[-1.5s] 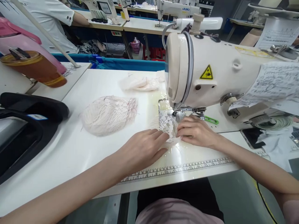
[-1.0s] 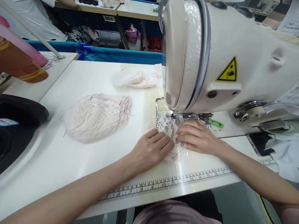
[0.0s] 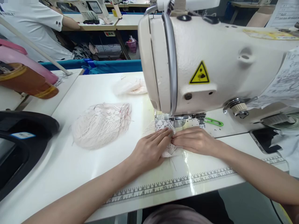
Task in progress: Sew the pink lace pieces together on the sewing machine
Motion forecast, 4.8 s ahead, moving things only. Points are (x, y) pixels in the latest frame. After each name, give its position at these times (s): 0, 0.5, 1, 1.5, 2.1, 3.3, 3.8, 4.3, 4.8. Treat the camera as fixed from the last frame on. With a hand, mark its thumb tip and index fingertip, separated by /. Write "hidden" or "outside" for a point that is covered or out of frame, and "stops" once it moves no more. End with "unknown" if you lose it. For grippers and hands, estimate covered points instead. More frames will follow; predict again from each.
pink lace piece: (164, 132) (163, 130) (165, 129) (161, 128) (158, 122) (159, 121) (158, 119) stops
left hand: (173, 150)/(173, 140) (176, 151)/(175, 139) (169, 145)/(178, 136) (172, 146)/(172, 140) (165, 140)/(167, 136) (169, 139)/(174, 127) (170, 137)/(173, 124) (170, 137)/(175, 128) (169, 137)/(174, 127)
right hand: (178, 144)/(173, 145) (179, 142)/(174, 143) (182, 136)/(177, 136) (179, 140)/(174, 140) (175, 138)/(169, 138) (182, 128)/(175, 129) (183, 126)/(175, 126) (182, 126)/(176, 125) (183, 128)/(175, 127)

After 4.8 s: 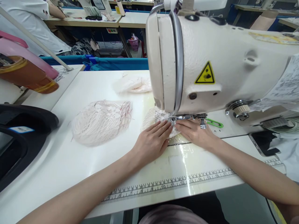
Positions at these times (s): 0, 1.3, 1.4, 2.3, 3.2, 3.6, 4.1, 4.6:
left hand: (169, 136)/(175, 127) (164, 134)/(168, 135) (163, 134)/(169, 130) (166, 137)/(172, 128) (169, 137)/(173, 126) (170, 136)/(175, 126) (167, 138)/(174, 130) (166, 136)/(172, 128)
right hand: (183, 128)/(175, 127) (173, 135)/(170, 135) (172, 136)/(169, 136) (174, 135)/(170, 138) (179, 130)/(175, 131) (180, 128)/(177, 127) (182, 129)/(173, 129) (176, 132)/(170, 133)

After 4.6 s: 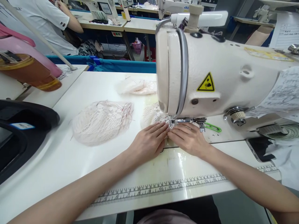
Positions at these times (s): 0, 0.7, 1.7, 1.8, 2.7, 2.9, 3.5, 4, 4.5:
green thread snips: (211, 127) (211, 127) (211, 127) (211, 127) (211, 127) (211, 127) (211, 127) (211, 127) (217, 129)
right hand: (176, 134)/(170, 135) (179, 133)/(173, 134) (184, 132)/(176, 131) (185, 132)/(177, 132) (187, 130)/(179, 129) (187, 130)/(178, 128) (181, 132)/(172, 129) (181, 131)/(173, 126) (189, 125)/(186, 124)

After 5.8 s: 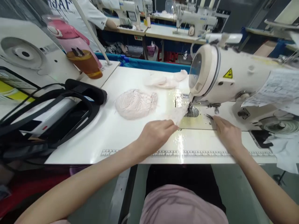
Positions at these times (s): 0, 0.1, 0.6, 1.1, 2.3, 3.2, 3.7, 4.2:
green thread snips: (211, 118) (211, 118) (210, 118) (212, 118) (185, 134) (184, 135) (189, 139) (184, 134)
left hand: (172, 126)/(176, 129) (172, 141)/(175, 144) (183, 156)/(181, 142) (172, 141)/(177, 141) (176, 157)/(184, 152) (178, 156)/(184, 152) (156, 191)/(165, 180) (163, 213)/(176, 187)
right hand: (220, 124)/(213, 118) (220, 124)/(213, 118) (219, 124)/(213, 118) (220, 123)/(214, 118) (192, 138)/(186, 133) (190, 138)/(185, 134) (191, 139)/(187, 132) (194, 136)/(185, 129)

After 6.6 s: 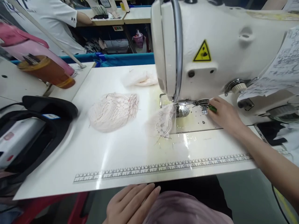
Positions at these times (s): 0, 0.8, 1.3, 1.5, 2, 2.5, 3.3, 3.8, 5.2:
pink lace piece: (162, 121) (164, 121) (159, 113) (159, 108) (158, 96) stops
pink lace piece: (114, 111) (114, 111) (114, 111) (114, 111) (126, 107) (119, 109) (170, 143) (171, 135) (169, 128)
green thread snips: (211, 108) (209, 112) (209, 112) (210, 112) (217, 109) (215, 111) (223, 110) stops
left hand: (147, 200)/(157, 193) (170, 143)/(169, 134) (147, 108)/(148, 110) unknown
right hand: (207, 109)/(205, 105) (206, 111)/(205, 105) (207, 112)/(205, 106) (207, 111)/(206, 105) (214, 109)/(213, 104) (213, 112)/(209, 109) (189, 124)/(174, 125) (190, 119)/(180, 123) (190, 119)/(178, 118)

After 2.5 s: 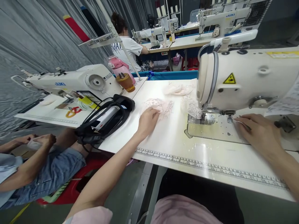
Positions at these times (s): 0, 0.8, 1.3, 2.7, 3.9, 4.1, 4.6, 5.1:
pink lace piece: (159, 108) (196, 141) (196, 130) (196, 125) (196, 116) (195, 116) (197, 117) (198, 117)
green thread snips: (243, 124) (252, 125) stops
left hand: (159, 113)/(161, 113) (201, 144)/(200, 142) (201, 131)/(205, 123) (200, 125)/(202, 118) (192, 121)/(193, 127) (192, 121)/(194, 127) (194, 129)/(203, 122) (193, 128)/(203, 121)
right hand: (240, 124)/(236, 121) (213, 129)/(199, 127) (214, 125)/(205, 127) (215, 126)/(203, 123) (206, 128)/(201, 124) (205, 126)/(201, 127) (206, 126)/(200, 127) (208, 125)/(200, 128)

